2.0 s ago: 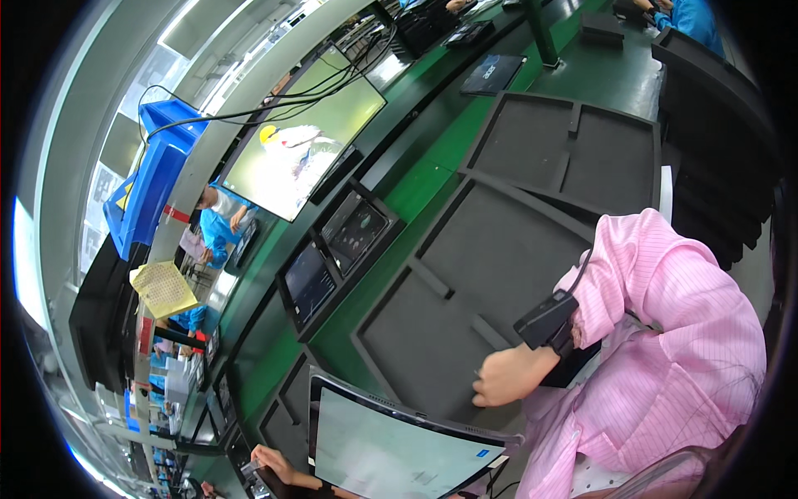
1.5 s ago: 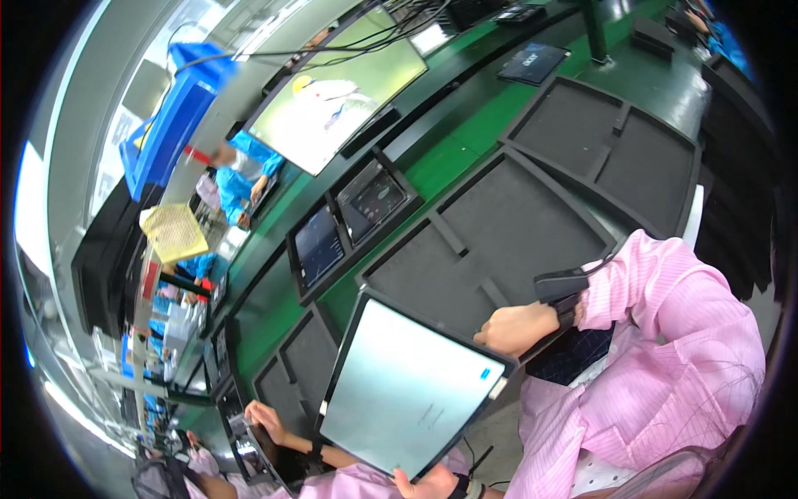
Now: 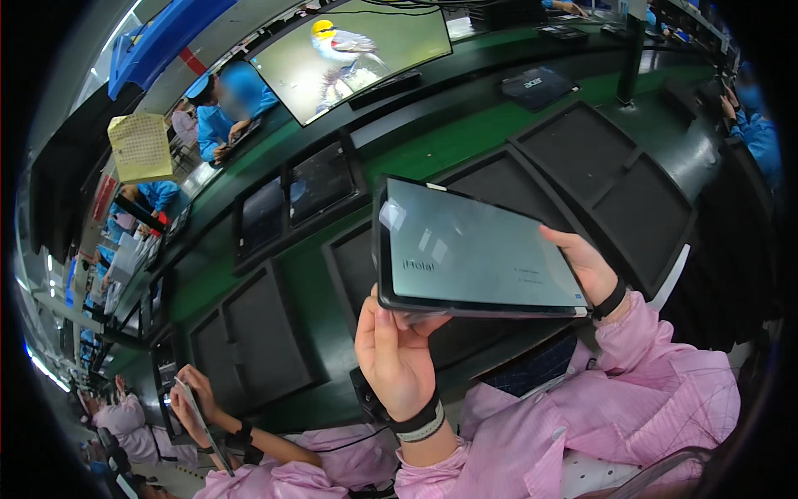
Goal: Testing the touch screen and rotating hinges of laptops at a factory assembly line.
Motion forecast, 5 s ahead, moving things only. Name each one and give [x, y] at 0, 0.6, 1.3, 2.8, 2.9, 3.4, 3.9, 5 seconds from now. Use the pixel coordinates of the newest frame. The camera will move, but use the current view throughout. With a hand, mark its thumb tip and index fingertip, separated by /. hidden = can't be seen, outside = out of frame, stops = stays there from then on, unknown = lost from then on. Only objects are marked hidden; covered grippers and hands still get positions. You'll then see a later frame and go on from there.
gray tablet with protective film: [474, 256] [561, 166] [592, 205] [532, 268] [533, 278] [543, 296] [546, 300] [531, 305]
left hand: [380, 307]/[400, 323] [435, 302]/[451, 320] [451, 358]/[458, 374] [384, 321]/[406, 294] [398, 303]/[431, 281] [406, 328]/[431, 315] [419, 343]/[433, 332] [402, 348]/[414, 325]
right hand: [544, 227]/[525, 239] [553, 255]/[542, 263] [534, 294]/[534, 301] [613, 193]/[594, 188] [613, 204]/[594, 193] [622, 236]/[603, 215] [626, 243]/[609, 222] [607, 246]/[588, 227]

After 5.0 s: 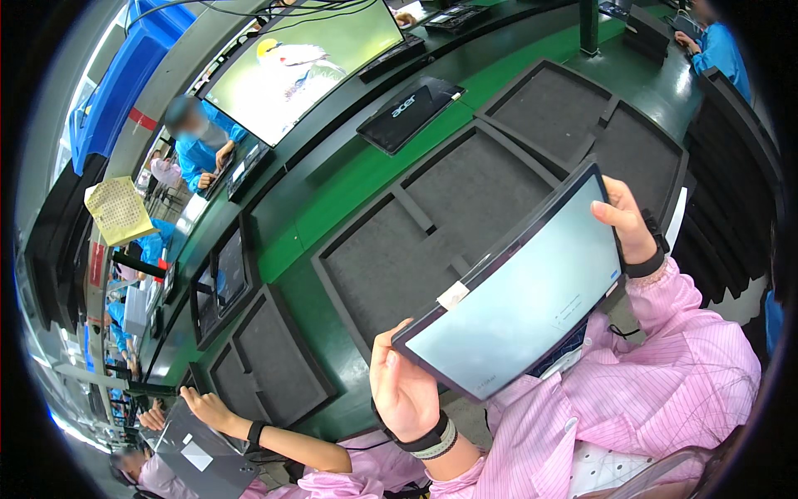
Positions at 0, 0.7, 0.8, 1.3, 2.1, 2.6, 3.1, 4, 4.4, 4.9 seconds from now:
gray tablet with protective film: [517, 289] [500, 302] [498, 301] [431, 276] [407, 389] [412, 430] [416, 424] [433, 313] [421, 319] [405, 342]
left hand: [390, 356]/[400, 330] [372, 355]/[396, 324] [366, 354]/[392, 323] [386, 354]/[404, 307] [389, 365]/[405, 355] [430, 364]/[430, 368] [415, 369]/[416, 362] [372, 386]/[386, 345] [372, 392]/[384, 355] [344, 353]/[357, 332]
right hand: [594, 210]/[571, 192] [563, 222]/[546, 216] [560, 225]/[543, 218] [527, 245]/[513, 223] [545, 352]/[536, 365] [485, 314]/[481, 337] [500, 277]/[495, 303] [533, 345]/[504, 342] [536, 355]/[538, 367] [572, 288]/[565, 285]

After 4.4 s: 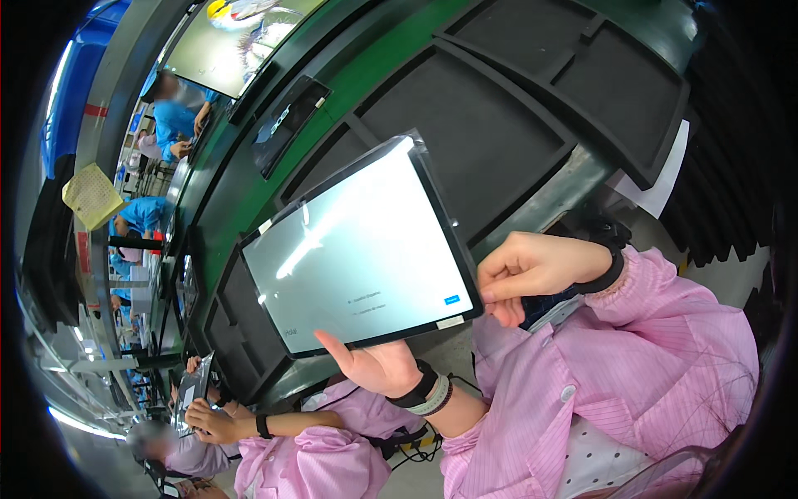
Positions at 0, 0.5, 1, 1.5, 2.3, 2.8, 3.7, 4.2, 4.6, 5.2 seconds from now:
gray tablet with protective film: [355, 256] [354, 282] [366, 251] [386, 237] stops
left hand: [316, 336]/[323, 297] [296, 296]/[311, 273] [312, 238]/[330, 232] [309, 234]/[295, 221] [316, 249]/[293, 236] [317, 247]/[289, 239] unknown
right hand: [487, 301]/[492, 315] [534, 222]/[526, 218] [514, 212]/[510, 203] [522, 207]/[517, 198] [392, 158]/[373, 154] [449, 267]/[366, 220] [336, 207]/[318, 210] [335, 203]/[314, 205] [331, 113]/[301, 98] [391, 145]/[366, 140]

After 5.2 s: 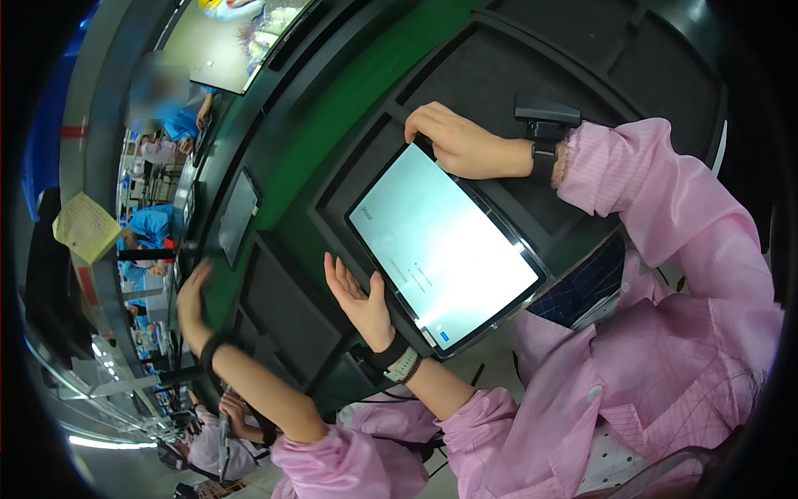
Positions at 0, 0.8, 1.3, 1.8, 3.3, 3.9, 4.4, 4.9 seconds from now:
left hand: [377, 275]/[328, 253] [373, 275]/[333, 251] [371, 274]/[334, 251] [371, 274]/[333, 251] [341, 259]/[300, 245] [326, 262]/[298, 253] [324, 261]/[292, 262] [346, 257]/[296, 259]
right hand: [441, 142]/[413, 136] [438, 127]/[423, 116] [433, 128]/[421, 119] [435, 128]/[420, 116] [435, 127]/[423, 119] [435, 128]/[423, 119] [436, 128]/[423, 119] [432, 126]/[417, 113]

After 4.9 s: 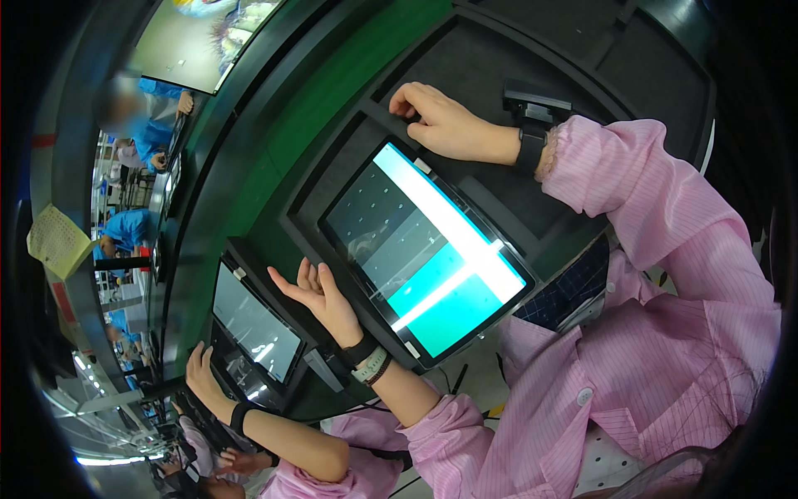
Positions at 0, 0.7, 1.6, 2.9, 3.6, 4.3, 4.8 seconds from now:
left hand: [321, 266]/[270, 269] [329, 261]/[303, 248] stops
right hand: [411, 126]/[395, 113] [423, 262]/[402, 256] [460, 322]/[461, 317] [432, 222]/[429, 230] [464, 312]/[454, 321] [438, 250]/[418, 266] [401, 180]/[388, 173]

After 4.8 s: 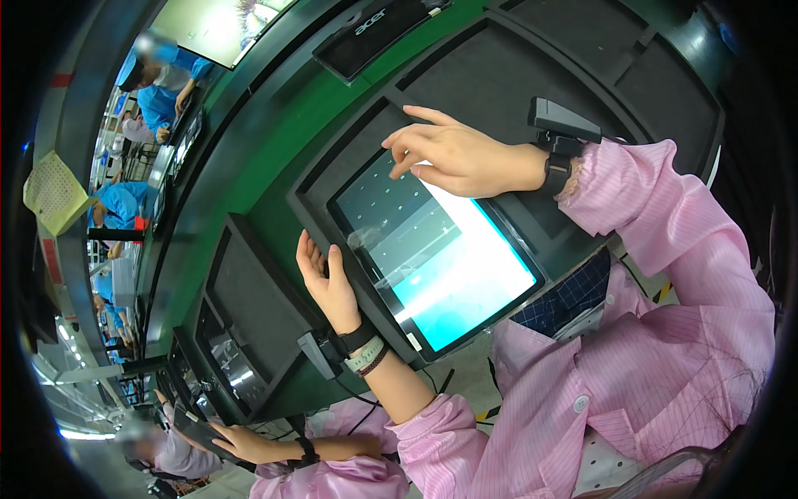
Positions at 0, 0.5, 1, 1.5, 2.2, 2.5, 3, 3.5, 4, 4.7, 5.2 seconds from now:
tablet showing Acer logo: [377, 32] [377, 32] [377, 32] [377, 32] [377, 32] [377, 32] [377, 32] [282, 100] [267, 114] [290, 5] hidden
right hand: [419, 168]/[407, 160] [412, 153]/[409, 151] [446, 275]/[441, 271] [467, 320]/[465, 314] [467, 305]/[462, 305] [454, 222]/[440, 232] [377, 74]/[376, 82] [320, 81]/[344, 69] [306, 106]/[325, 89] outside outside

